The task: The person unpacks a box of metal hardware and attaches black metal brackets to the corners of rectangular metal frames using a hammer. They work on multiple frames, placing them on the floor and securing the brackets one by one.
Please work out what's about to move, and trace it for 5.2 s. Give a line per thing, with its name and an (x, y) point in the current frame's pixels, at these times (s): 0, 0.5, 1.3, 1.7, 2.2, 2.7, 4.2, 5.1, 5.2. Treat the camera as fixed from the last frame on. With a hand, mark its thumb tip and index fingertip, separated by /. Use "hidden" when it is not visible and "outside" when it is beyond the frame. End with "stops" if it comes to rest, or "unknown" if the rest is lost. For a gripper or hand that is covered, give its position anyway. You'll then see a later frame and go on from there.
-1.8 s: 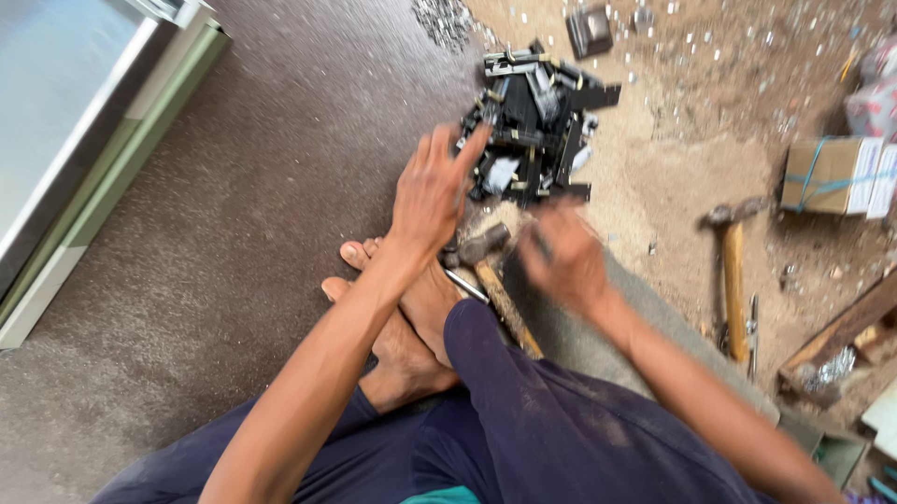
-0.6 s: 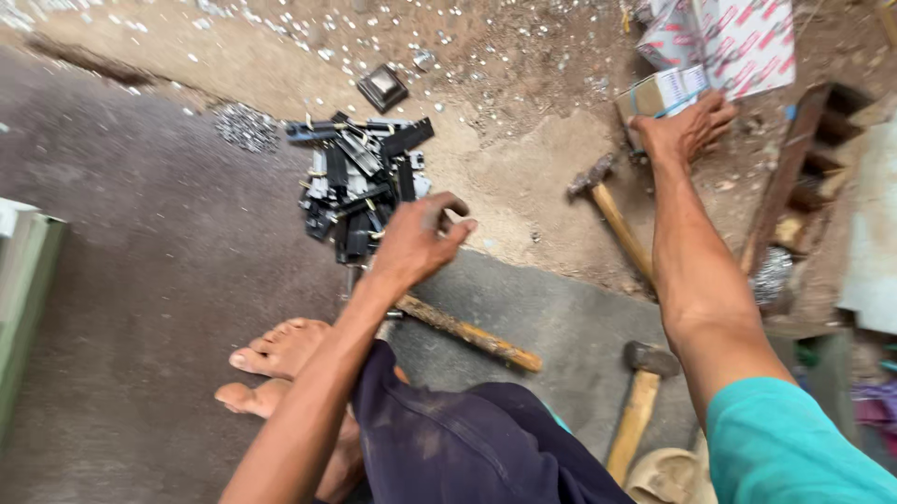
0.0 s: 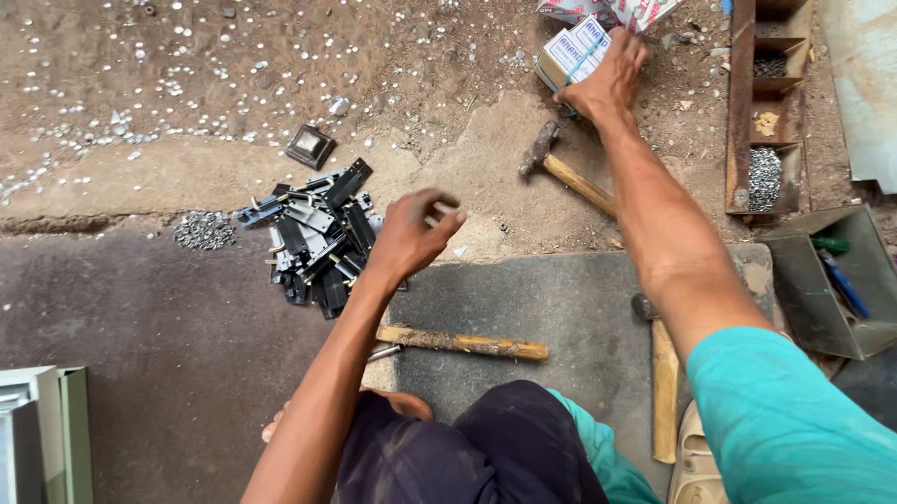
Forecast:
small cardboard box with white ANAND label: (572, 49) (428, 251) (444, 272) (412, 254) (364, 258) (379, 295) (459, 308) (335, 314) (346, 321)
second small cardboard box with white ANAND label: (583, 67) (435, 277) (457, 286) (417, 279) (387, 290) (409, 314) (466, 257) stops
blue plastic string: (580, 62) (438, 243) (422, 279) (415, 296) (391, 310) hidden (480, 350) (458, 202) (502, 188)
square dark steel block: (310, 146) (310, 146) (310, 146) (310, 146) (310, 146) (310, 146) (310, 146) (437, 103) (529, 120)
left hand: (463, 216)/(456, 205) (442, 250)/(415, 208) (444, 234)/(429, 224) (409, 234)/(401, 228) (363, 236)/(339, 222) (400, 303)/(386, 294) (417, 253)/(409, 205) (327, 283)/(352, 235) (329, 291)/(360, 236)
right hand: (557, 95)/(610, 37) (432, 296)/(444, 214) (478, 299)/(448, 241) (443, 269)/(409, 209) (415, 272)/(396, 212) (426, 292)/(422, 250) (480, 317)/(437, 206) (418, 111)/(426, 96) (519, 113)/(529, 105)

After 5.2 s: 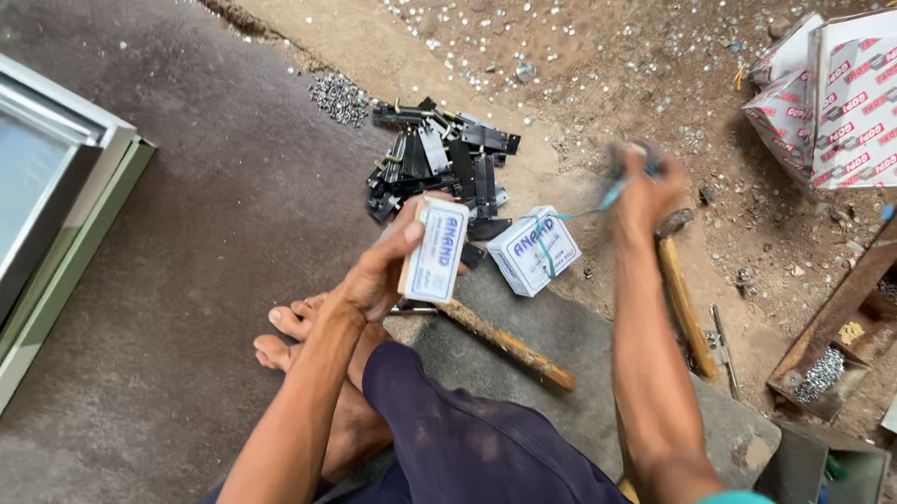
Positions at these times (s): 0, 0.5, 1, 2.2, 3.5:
small cardboard box with white ANAND label: (435, 251) (446, 223) (449, 188) hidden hidden
second small cardboard box with white ANAND label: (534, 251) (534, 251) (534, 251) (563, 251) (454, 226)
blue plastic string: (582, 213) (629, 256) (629, 256) (629, 256) hidden
square dark steel block: (635, 160) (699, 201) stops
left hand: (410, 228)/(445, 197) (401, 187)/(471, 193) (405, 146)/(479, 139) (543, 315)/(579, 224) (465, 255)/(415, 190)
right hand: (627, 150)/(638, 146) (452, 300)/(459, 174) (537, 238)/(600, 108) (596, 258)/(609, 224) (511, 221)/(463, 179)

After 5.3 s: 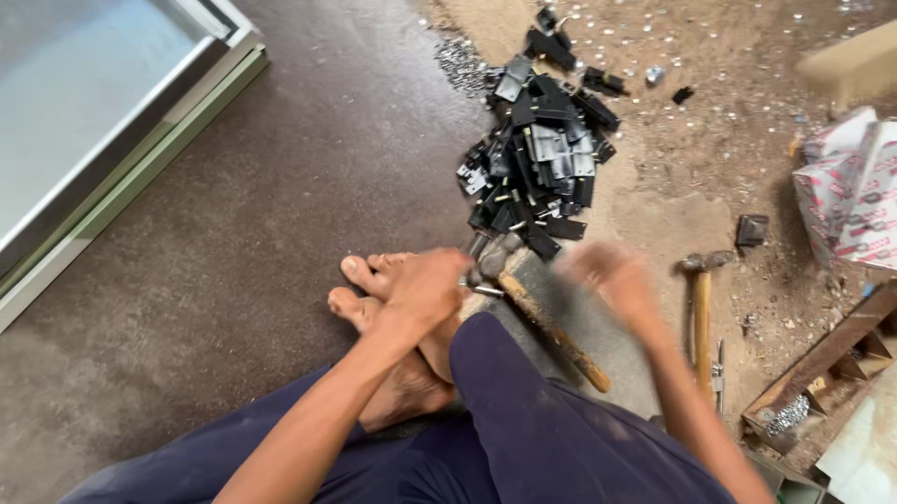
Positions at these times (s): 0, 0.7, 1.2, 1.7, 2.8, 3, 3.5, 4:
ball-peen hammer with worn wooden handle: (540, 316) (524, 195) (526, 211) (529, 224) stops
rectangular sheet-metal tray frame: (77, 91) (77, 91) (77, 91) outside (24, 292) (49, 277) (49, 300) (49, 300)
stack of green and white metal frames: (129, 175) (129, 175) (129, 175) outside hidden hidden hidden hidden
black latch bracket with brass pin: hidden hidden hidden hidden hidden hidden (331, 170) (145, 284)
thin silver punch rod: (485, 291) (428, 188) (416, 237) stops
left hand: (461, 281)/(465, 264) (418, 211)/(412, 209) (96, 268)/(6, 263) outside (225, 263)/(203, 267) (225, 280)/(211, 288) (343, 163)/(344, 150) (153, 298)/(129, 285)
right hand: (584, 258)/(579, 258) (534, 221)/(543, 197) (233, 163)/(172, 143) outside (400, 191)/(397, 178) (453, 94)/(465, 60) (413, 160)/(411, 142) (408, 99)/(413, 92)

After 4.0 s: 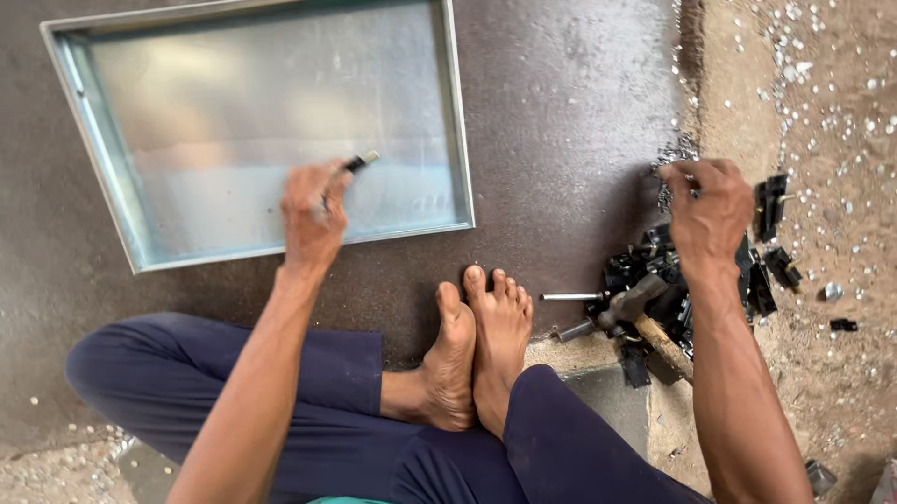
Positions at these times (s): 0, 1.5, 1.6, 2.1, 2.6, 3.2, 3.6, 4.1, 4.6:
ball-peen hammer with worn wooden handle: (659, 340) (659, 340) (659, 340) (659, 340) (682, 326) (534, 105) (533, 74) (621, 77) (616, 152)
black latch bracket with brass pin: (356, 164) (416, 40) (420, 29) (458, 26) (452, 28) (446, 31) stops
thin silver punch rod: (569, 297) (569, 297) (569, 297) (569, 297) (569, 297) (569, 297) (569, 297) (569, 297) (457, 22)
left hand: (354, 178)/(344, 156) (418, 75)/(406, 50) (425, 67)/(413, 45) (438, 54)/(430, 39) unknown
right hand: (671, 173)/(679, 169) (444, 85)/(465, 86) (452, 74)/(470, 72) (599, 176)/(610, 177) (680, 343)/(706, 332) (536, 164)/(542, 190) (522, 132)/(536, 166) (608, 131)/(609, 171) (609, 211)/(606, 243)

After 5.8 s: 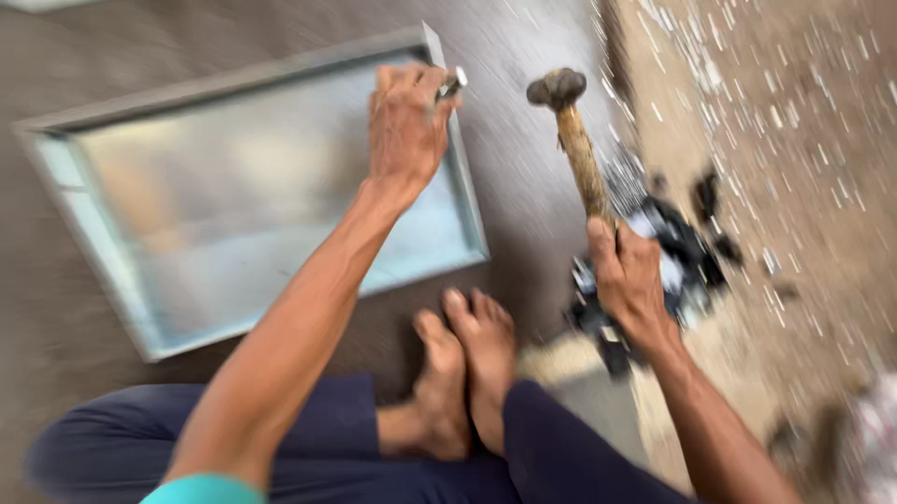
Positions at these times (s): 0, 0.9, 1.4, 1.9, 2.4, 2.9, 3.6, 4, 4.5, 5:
ball-peen hammer with worn wooden handle: (579, 161) (547, 207) (548, 135) (508, 137) (466, 250) stops
thin silver punch rod: (451, 84) (489, 207) stops
thick dark steel punch: (517, 257) (424, 71) (438, 71) (432, 64) (554, 278) outside hidden hidden hidden hidden
open grey-green metal toolbox: hidden hidden hidden hidden hidden outside outside outside outside (663, 473)
left hand: (447, 99)/(441, 80) (424, 83)/(425, 56) (429, 79)/(434, 58) (424, 68)/(430, 56) (564, 287)/(559, 272) outside outside (694, 415)/(683, 382) (639, 446)/(667, 410) (621, 444)/(664, 400)
right hand: (588, 213)/(592, 244) (562, 263)/(561, 291) (540, 188)/(550, 181) (533, 203)/(537, 229) (580, 313)/(597, 293) outside/(662, 500) outside outside outside outside

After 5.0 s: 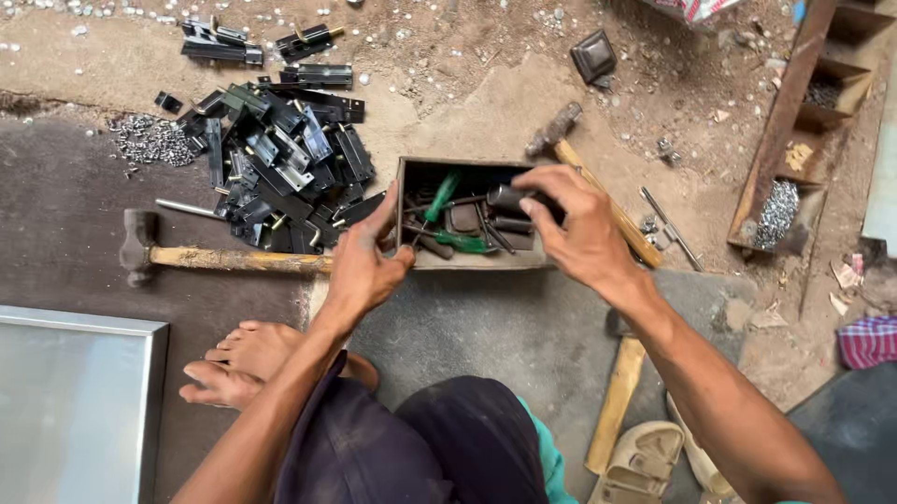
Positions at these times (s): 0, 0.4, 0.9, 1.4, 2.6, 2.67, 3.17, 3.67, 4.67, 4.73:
ball-peen hammer with worn wooden handle: (227, 259) (227, 259) (227, 259) (227, 259) (227, 259) (227, 259) (227, 259) (227, 259) (118, 254) (114, 254)
rectangular sheet-metal tray frame: (70, 413) (70, 413) (70, 413) (70, 413) (70, 413) (70, 413) (34, 495) outside outside outside
open grey-green metal toolbox: (474, 214) (496, 216) (490, 202) (486, 229) stops
small steel riveting tool: hidden hidden hidden (343, 249) outside outside outside outside hidden hidden
left hand: (410, 254)/(398, 179) (419, 251)/(408, 178) (420, 234)/(401, 181) (353, 267)/(336, 205) outside outside outside outside outside outside
right hand: (527, 211)/(521, 184) (536, 240)/(532, 225) (520, 217)/(524, 207) (348, 268)/(349, 237) (28, 172)/(34, 158) (37, 174)/(48, 162) (37, 256)/(32, 250) (11, 385)/outside (69, 410)/(130, 386) (50, 426)/(120, 395)

